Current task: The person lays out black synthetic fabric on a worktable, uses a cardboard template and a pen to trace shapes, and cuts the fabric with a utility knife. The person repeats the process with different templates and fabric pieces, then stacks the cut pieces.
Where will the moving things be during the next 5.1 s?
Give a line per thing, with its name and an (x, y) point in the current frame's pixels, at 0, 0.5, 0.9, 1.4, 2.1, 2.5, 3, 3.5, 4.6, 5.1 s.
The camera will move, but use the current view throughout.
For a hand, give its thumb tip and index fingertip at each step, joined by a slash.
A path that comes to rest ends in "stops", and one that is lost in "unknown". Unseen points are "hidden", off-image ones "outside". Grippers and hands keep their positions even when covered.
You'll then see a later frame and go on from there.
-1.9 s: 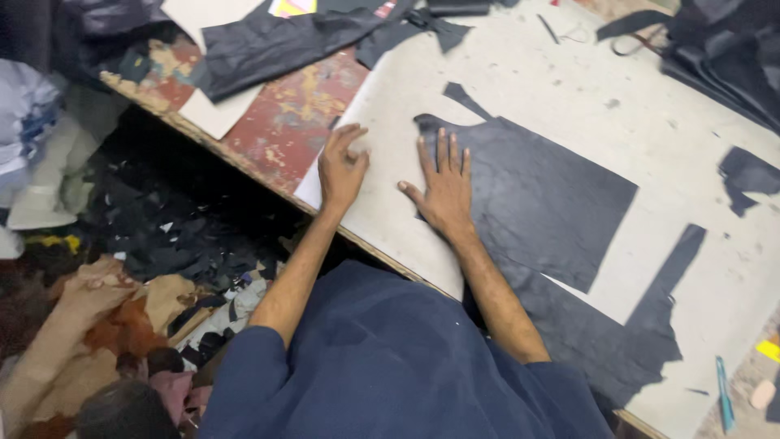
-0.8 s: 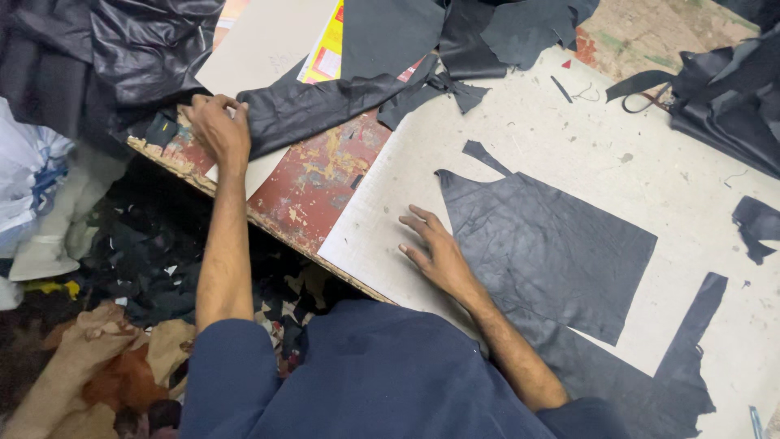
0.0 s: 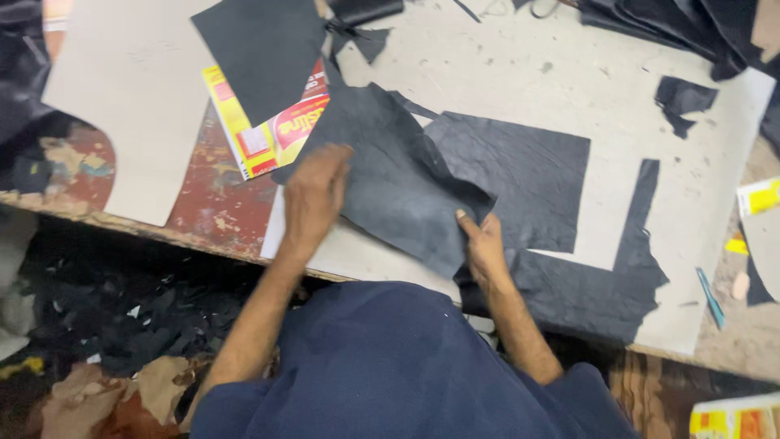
black cut panel with grey backing: (390, 177) (479, 189) (486, 192) (480, 188) (434, 177) (477, 176) outside outside hidden hidden
large ragged black fabric sheet: (585, 290) (585, 290) (585, 290) (585, 290) (585, 290) (585, 290) (576, 295) (552, 287) (524, 191) (509, 209)
left hand: (342, 168)/(347, 150) (301, 145)/(295, 128) (419, 219)/(423, 193) (413, 218)/(415, 193) (388, 207)/(395, 199) (394, 194)/(400, 180) (488, 260)/(479, 235) (461, 258)/(434, 240) (405, 170)/(394, 155) (380, 238)/(353, 213)
right hand: (457, 213)/(452, 206) (562, 212)/(583, 207) (564, 206)/(591, 206) (567, 196)/(589, 194) (502, 188)/(506, 194) (526, 191)/(528, 167) outside unknown

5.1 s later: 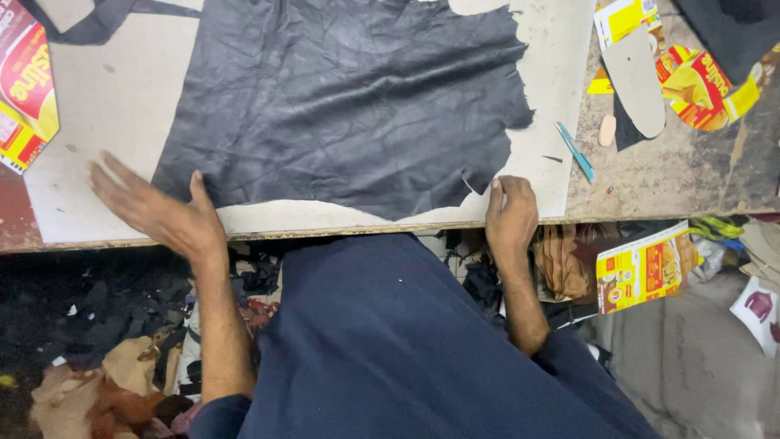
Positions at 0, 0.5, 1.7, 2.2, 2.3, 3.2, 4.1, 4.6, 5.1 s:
left hand: (193, 179)/(123, 161) (390, 80)/(358, 30) (425, 19)/outside (485, 203)/(494, 150) (486, 206)/(496, 155) (241, 126)/(194, 101) (239, 127)/(192, 102) (166, 162)/(123, 144) (159, 150)/(117, 144)
right hand: (490, 185)/(499, 175) (490, 175)/(495, 181) (411, 173)/(391, 119) (446, 54)/outside (446, 57)/(460, 7) (359, 275)/(328, 212) (462, 128)/(484, 86) (464, 126)/(486, 85) (591, 99)/(628, 67)

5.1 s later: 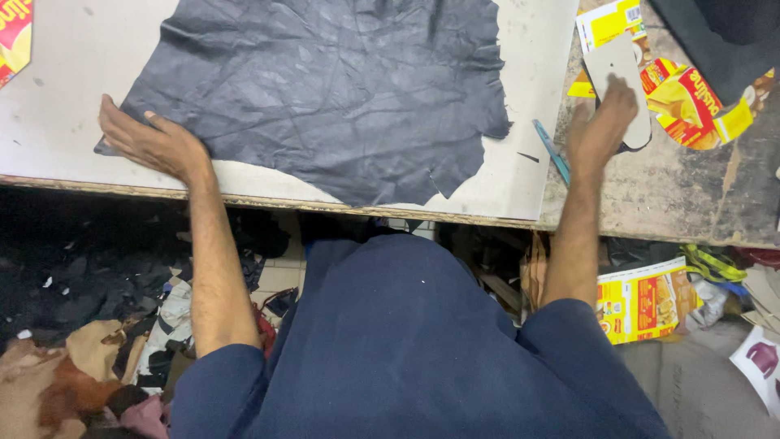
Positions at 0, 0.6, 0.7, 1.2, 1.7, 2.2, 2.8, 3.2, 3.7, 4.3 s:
rounded cardboard template: (613, 73) (624, 68) (671, 54) (412, 191) (384, 203) (367, 149) (370, 152) (383, 148) (383, 155) (390, 154)
teal utility knife: (551, 151) (551, 151) (551, 151) (551, 151) (551, 151) (551, 151) (551, 151) (543, 135) (544, 148) hidden
left hand: (132, 99)/(90, 85) (176, 140)/(154, 121) (208, 166)/(190, 149) (377, 226)/(369, 199) (344, 218)/(337, 193) (318, 182)/(317, 162) (320, 184)/(325, 171) (351, 160)/(397, 141) (385, 156)/(403, 149) (393, 164)/(409, 146)
right hand: (577, 104)/(613, 73) (644, 98)/(672, 72) (658, 86)/(680, 68) (417, 213)/(418, 200) (436, 213)/(445, 185) (417, 161)/(422, 134) (419, 163)/(419, 138) (541, 146)/(544, 128) (551, 155)/(557, 150) (326, 193)/(321, 180)

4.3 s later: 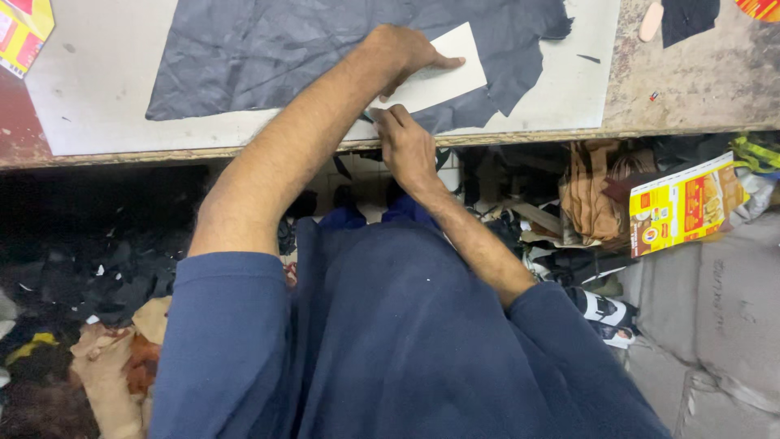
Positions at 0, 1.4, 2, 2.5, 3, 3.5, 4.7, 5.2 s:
rounded cardboard template: (439, 73) (428, 67) (433, 68) (412, 80) (425, 72) (425, 68) (449, 67) (284, 28)
teal utility knife: hidden hidden (344, 15) (411, 1) outside hidden (477, 57) (456, 55)
left hand: (441, 85)/(452, 64) (404, 85)/(454, 44) (428, 74)/(435, 38) (419, 95)/(401, 79) (419, 105)/(458, 57) (416, 98)/(462, 57) (391, 85)/(378, 38) (291, 49)/(226, 36)
right hand: (381, 125)/(374, 111) (501, 41)/(491, 32) (371, 86)/(355, 90) (391, 80)/(374, 64) (469, 32)/(455, 23) (482, 48)/(480, 29) (463, 70)/(476, 57) (449, 69)/(452, 47)

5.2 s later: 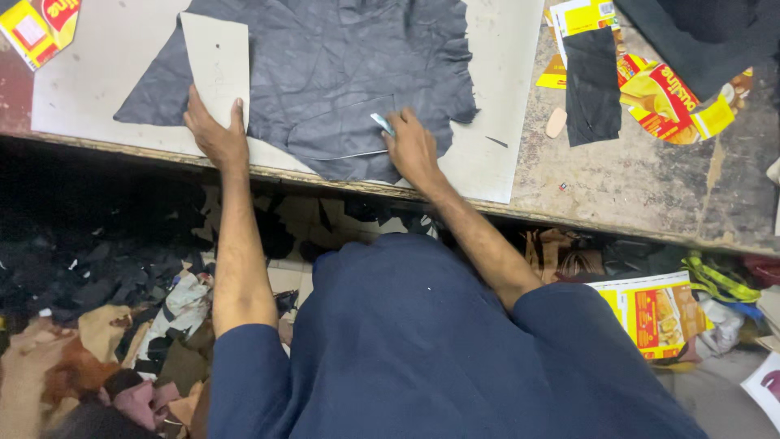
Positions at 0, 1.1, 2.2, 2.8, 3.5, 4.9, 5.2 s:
large ragged black fabric sheet: (323, 73) (323, 73) (323, 73) (315, 72) (400, 113) hidden hidden
rounded cardboard template: (219, 71) (217, 74) (267, 43) (617, 110) (604, 97) stops
teal utility knife: (383, 124) (608, 163) (532, 138) stops
small rounded black fabric piece: (347, 128) (630, 112) (615, 121) stops
notched black fabric scrap: outside outside outside outside outside (351, 37) hidden
left hand: (241, 94)/(183, 72) (237, 110)/(190, 88) (273, 87)/(262, 73) (201, 78)/(143, 50) (362, 92)/(341, 63) (395, 192)/(345, 159) (296, 178)/(265, 160)
right hand: (382, 137)/(387, 120) (581, 162)/(623, 150) (461, 126)/(479, 104) (597, 130)/(633, 106) (449, 114)/(455, 99) (368, 58)/(341, 53) (302, 108)/(261, 97)

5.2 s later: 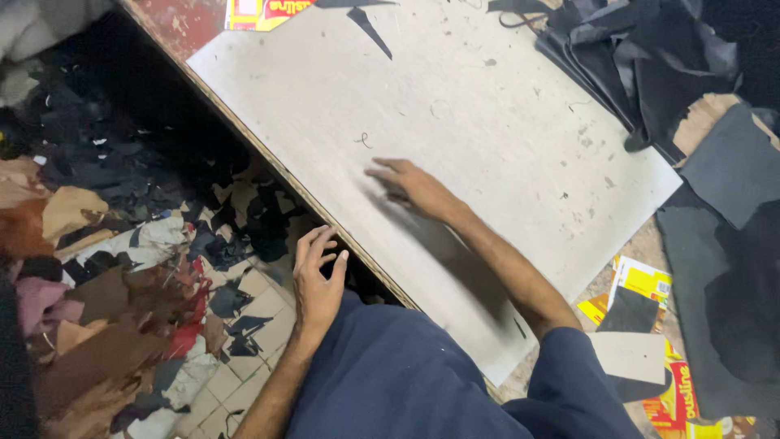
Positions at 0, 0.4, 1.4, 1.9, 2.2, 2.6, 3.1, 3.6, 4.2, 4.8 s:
small tapered black strip: (369, 32) (369, 32) (363, 19) outside outside hidden hidden hidden hidden hidden
left hand: (344, 252)/(332, 222) (296, 62)/(285, 31) (268, 51)/(270, 39) (301, 175)/(310, 143) (304, 177)/(314, 148) (291, 167)/(298, 135) (394, 252)/(405, 241) (468, 413)/(483, 420) (486, 335)/(494, 340) (497, 338)/(505, 340)
right hand: (385, 196)/(363, 169) (319, 62)/(316, 27) (368, 70)/(371, 52) outside outside (255, 180)/(247, 152) (442, 339)/(456, 324) (524, 362)/(535, 351) (662, 328)/(718, 324) (627, 179)/(658, 164)

